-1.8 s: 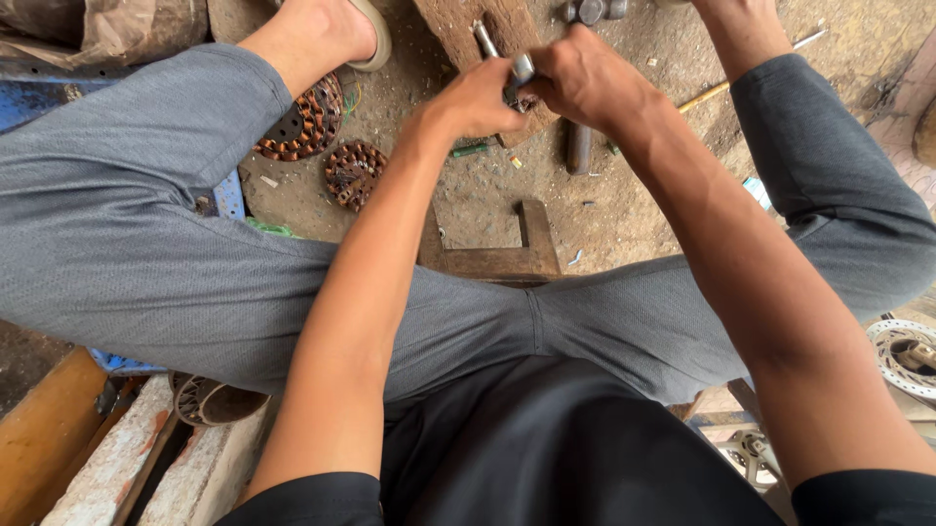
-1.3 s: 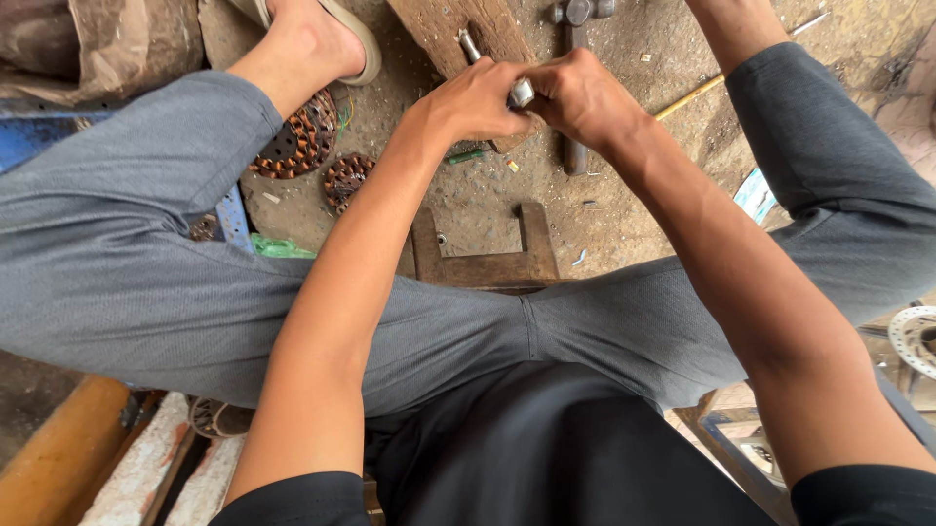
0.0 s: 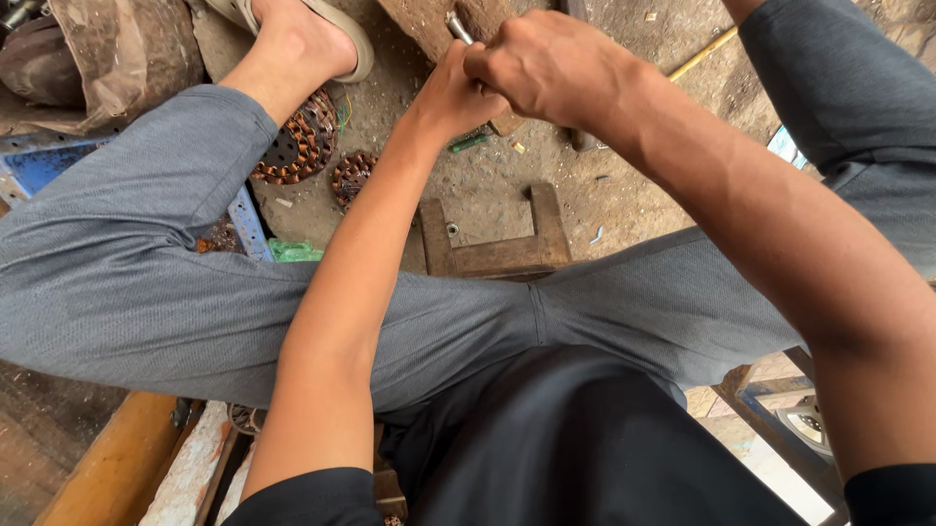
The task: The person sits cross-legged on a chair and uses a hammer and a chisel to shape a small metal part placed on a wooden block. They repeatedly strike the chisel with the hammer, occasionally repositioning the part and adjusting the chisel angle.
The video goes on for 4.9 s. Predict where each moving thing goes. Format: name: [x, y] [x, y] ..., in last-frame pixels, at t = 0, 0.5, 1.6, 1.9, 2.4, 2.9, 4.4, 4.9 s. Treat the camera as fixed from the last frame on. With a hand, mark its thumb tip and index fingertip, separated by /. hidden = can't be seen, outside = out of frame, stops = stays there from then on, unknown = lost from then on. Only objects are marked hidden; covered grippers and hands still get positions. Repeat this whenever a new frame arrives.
ball-peen hammer with wooden handle: [576, 15] [576, 15] [584, 7] outside [588, 118] [638, 109] [694, 149] [662, 140]
blue-handled chisel: [484, 85] [488, 76] [503, 79] [509, 75] [510, 77] [518, 81] [505, 56] [506, 56]
small motor stator with steel shaft: [475, 58] [474, 52] [509, 57] stops
left hand: [504, 82]/[496, 96] [507, 76]/[495, 83] [502, 86]/[526, 45] [510, 82]/[539, 50] [514, 89]/[519, 69] [500, 98]/[531, 68] [511, 70]/[521, 73] [527, 61]/[524, 58]
right hand: [497, 56]/[497, 64] [492, 48]/[489, 42] [568, 45]/[609, 33] outside [623, 191]/[639, 141] [671, 218]/[693, 161] [659, 205]/[663, 194] [648, 240]/[645, 232]

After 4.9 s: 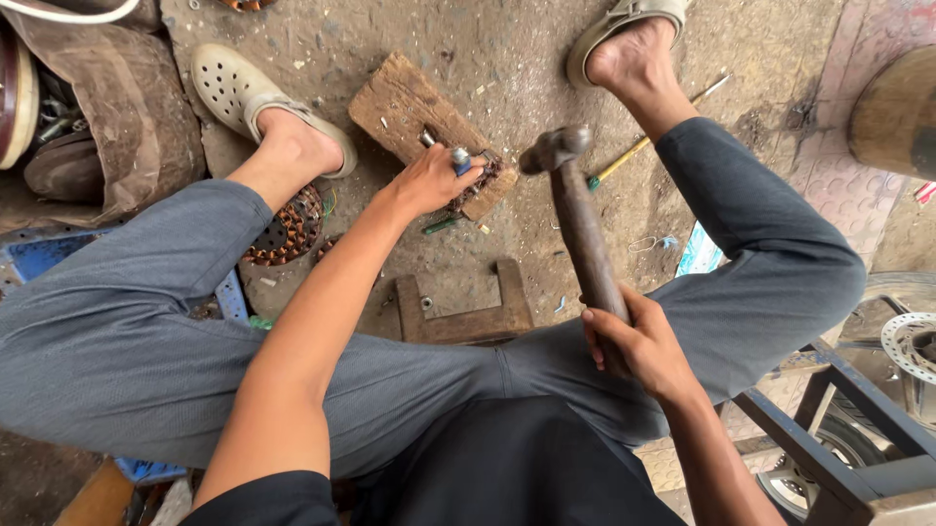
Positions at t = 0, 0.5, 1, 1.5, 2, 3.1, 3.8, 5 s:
ball-peen hammer with wooden handle: [582, 234] [572, 233] [540, 231] [532, 235] [556, 246] [529, 247] [602, 223] [689, 270]
blue-handled chisel: [464, 164] [463, 163] [475, 176] hidden hidden [488, 155] [475, 162] [461, 150]
left hand: [480, 168]/[479, 165] [479, 168]/[484, 157] [475, 187]/[491, 154] [480, 194]/[492, 158] [474, 199]/[469, 175] [485, 201]/[489, 172] [483, 165]/[464, 176] [481, 159]/[473, 154]
right hand: [585, 312]/[583, 305] [575, 305]/[587, 313] [570, 297]/[588, 277] [574, 303]/[593, 289] [577, 320]/[591, 300] [563, 314]/[585, 301] [602, 301]/[607, 314] [673, 332]/[655, 333]

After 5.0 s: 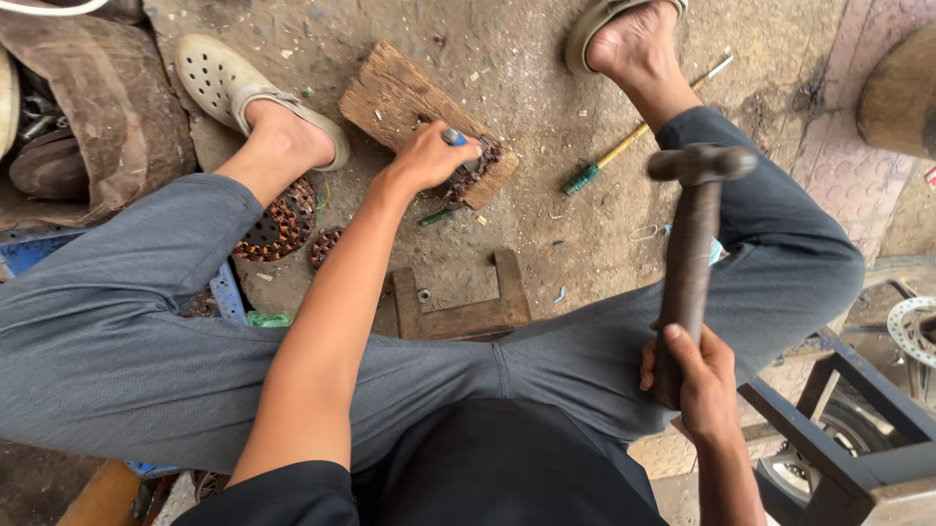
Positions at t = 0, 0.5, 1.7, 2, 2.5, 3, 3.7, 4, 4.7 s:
ball-peen hammer with wooden handle: [689, 263] [694, 262] [680, 250] [673, 245] [534, 248] [530, 236] [543, 226] [532, 236] [703, 269]
blue-handled chisel: [456, 142] [448, 119] [460, 173] [466, 174] hidden hidden [471, 175] [466, 180] [458, 157]
left hand: [477, 150]/[469, 145] [470, 115]/[452, 108] [476, 180]/[476, 171] [475, 182]/[477, 169] [472, 182]/[469, 183] [475, 181]/[480, 170] [467, 183]/[478, 164] [462, 188]/[477, 151] [460, 140]/[456, 140]
right hand: [673, 326]/[655, 327] [681, 317]/[659, 322] [670, 306]/[651, 313] [663, 308]/[647, 317] [558, 315]/[574, 297] [564, 300]/[581, 285] [567, 307]/[578, 305] [556, 298]/[579, 300] [683, 330]/[667, 334]

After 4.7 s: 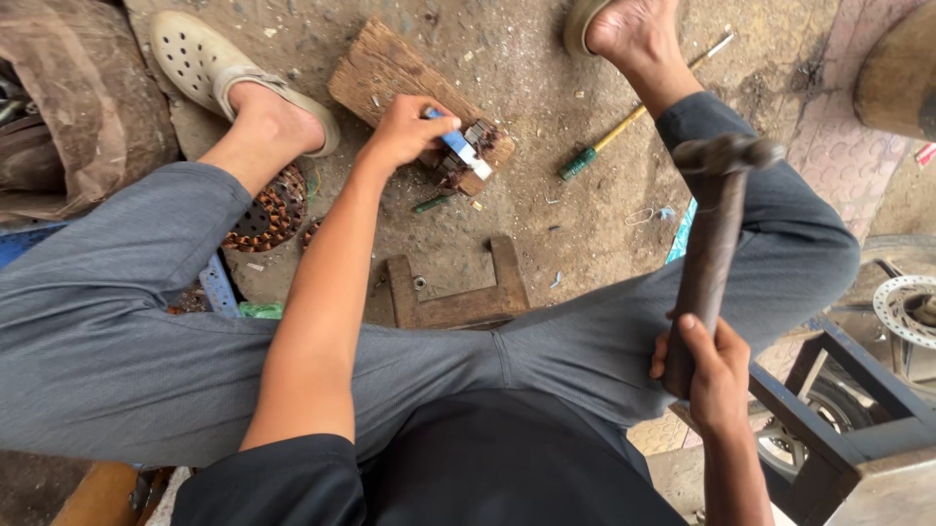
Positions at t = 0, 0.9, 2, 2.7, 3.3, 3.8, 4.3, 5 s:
ball-peen hammer with wooden handle: [708, 256] [697, 241] [543, 209] [536, 230] [524, 225] [717, 263] [722, 247] [704, 251]
blue-handled chisel: [455, 142] [453, 131] [481, 145] hidden hidden [448, 129] [338, 51] [388, 140]
left hand: [457, 123]/[453, 124] [468, 128]/[454, 121] [498, 137]/[483, 113] [495, 146]/[488, 124] [487, 134]/[475, 119] [458, 109]/[459, 114] [345, 18]/[356, 46] [399, 94]/[407, 116]
right hand: [687, 318]/[670, 322] [683, 298]/[661, 303] [557, 284]/[574, 287] [553, 299]/[568, 301] [545, 298]/[558, 298] [695, 326]/[679, 329] [714, 301]/[685, 306] [704, 297]/[677, 305]

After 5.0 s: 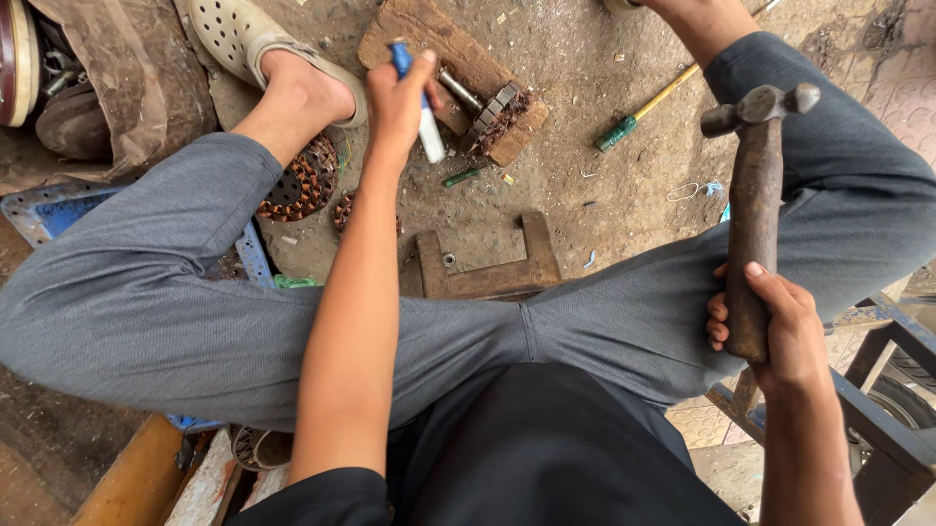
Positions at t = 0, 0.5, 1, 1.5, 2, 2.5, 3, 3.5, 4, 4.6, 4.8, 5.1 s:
ball-peen hammer with wooden handle: [755, 216] [749, 222] [745, 219] [747, 222] [751, 217] [756, 209] [611, 84] [575, 92] stops
blue-handled chisel: [418, 105] [464, 122] [478, 126] [486, 132] [460, 115] [453, 115] [471, 120] [472, 129] [481, 137] [476, 139] [466, 134] [479, 144]
left hand: [430, 56]/[438, 80] [476, 140]/[468, 111] [497, 149]/[472, 111] [492, 143]/[473, 113] [485, 149]/[463, 119] [476, 116]/[469, 105] [492, 143]/[472, 123] [487, 146]/[475, 119] [481, 145]/[475, 120] [482, 143]/[475, 120] [480, 141]/[467, 120] [479, 146]/[467, 117]
right hand: [754, 267]/[722, 276] [752, 269]/[721, 277] [752, 266]/[722, 273] [751, 265]/[722, 273] [753, 263]/[725, 271] [753, 263]/[725, 270] [615, 125]/[650, 114] [512, 117]/[486, 97] [510, 117]/[486, 94] [500, 100]/[490, 95] [514, 115]/[481, 99] [499, 140]/[478, 103]

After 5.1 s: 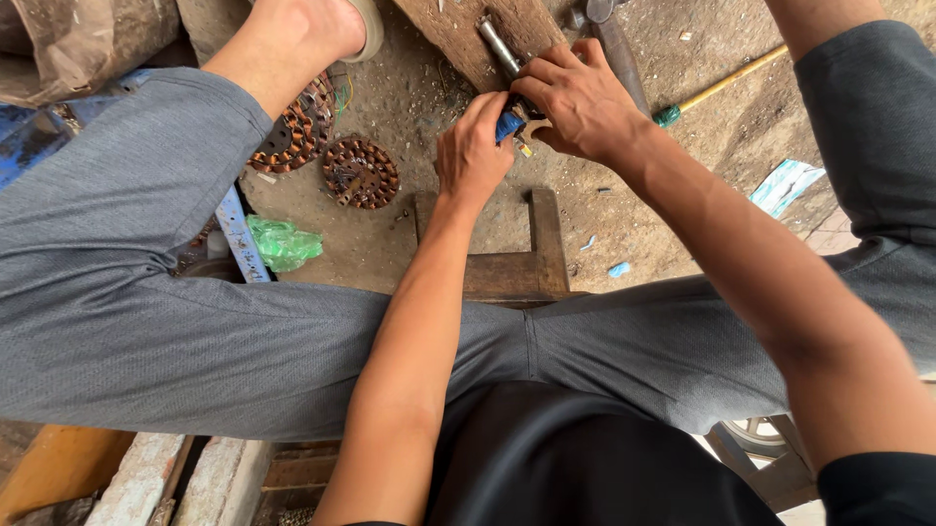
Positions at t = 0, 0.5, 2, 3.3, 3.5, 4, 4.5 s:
blue-handled chisel: [507, 126] [515, 127] [496, 104] [488, 106] [488, 105] [580, 189] [606, 139]
left hand: [507, 127]/[500, 91] [493, 125]/[501, 91] [520, 107]/[502, 111] [519, 109]/[505, 102] [515, 100]/[491, 106] [576, 192]/[574, 191] [496, 133]/[481, 82]
right hand: [534, 132]/[520, 84] [533, 95]/[526, 88] [542, 140]/[530, 138] [518, 182]/[527, 125] [526, 167]/[540, 118] [573, 207]/[577, 185] [633, 143]/[634, 133]

